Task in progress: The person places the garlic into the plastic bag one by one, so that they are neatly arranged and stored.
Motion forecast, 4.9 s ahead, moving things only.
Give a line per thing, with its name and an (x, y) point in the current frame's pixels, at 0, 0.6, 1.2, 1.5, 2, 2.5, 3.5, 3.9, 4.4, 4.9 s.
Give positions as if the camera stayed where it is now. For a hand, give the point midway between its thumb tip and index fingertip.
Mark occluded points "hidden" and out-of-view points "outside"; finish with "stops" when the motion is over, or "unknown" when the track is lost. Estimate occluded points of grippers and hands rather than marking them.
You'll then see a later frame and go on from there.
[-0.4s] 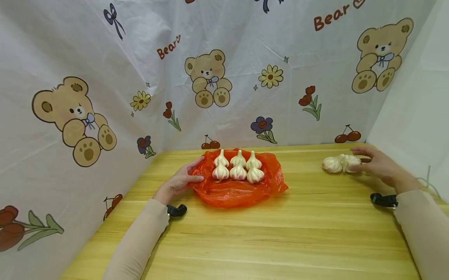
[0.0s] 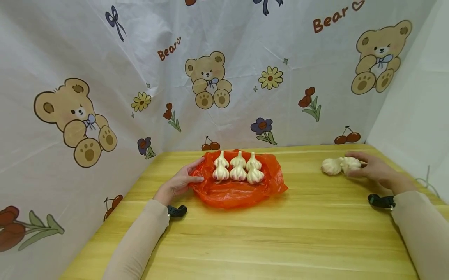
white garlic bulb: (351, 165) (353, 165) (359, 160) (358, 157) (355, 153) (339, 151) (299, 143) (283, 144) (264, 150) (245, 158)
right hand: (349, 165) (352, 166) (356, 160) (355, 156) (352, 146) (336, 146) (295, 144) (280, 147) (262, 155) (246, 163)

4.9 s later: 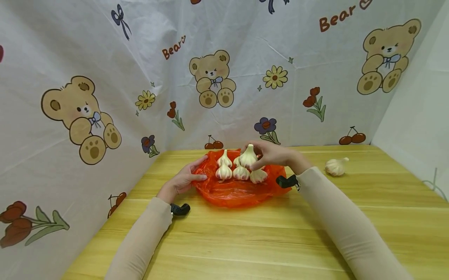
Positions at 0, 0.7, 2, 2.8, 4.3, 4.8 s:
white garlic bulb: (248, 158) (229, 174) (225, 184) stops
right hand: (249, 162) (231, 177) (229, 179) (239, 175) (288, 167) (310, 162)

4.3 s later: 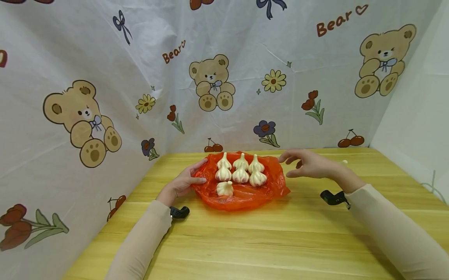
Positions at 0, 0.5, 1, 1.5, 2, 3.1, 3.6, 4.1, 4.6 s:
white garlic bulb: (334, 170) (334, 170) (334, 170) (334, 170) (333, 169) (331, 167) (323, 162) (308, 158) (291, 154)
right hand: (286, 170) (308, 164) (331, 158) (335, 160) (330, 165) (329, 169) (322, 164) (306, 160) (288, 157)

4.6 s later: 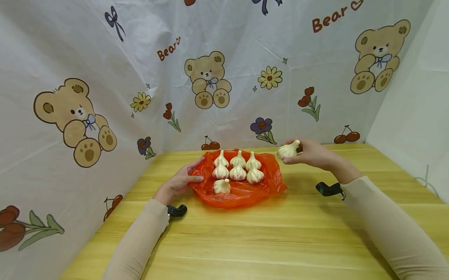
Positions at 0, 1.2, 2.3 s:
white garlic bulb: (288, 151) (249, 164) (242, 182)
right hand: (285, 154) (248, 168) (244, 185)

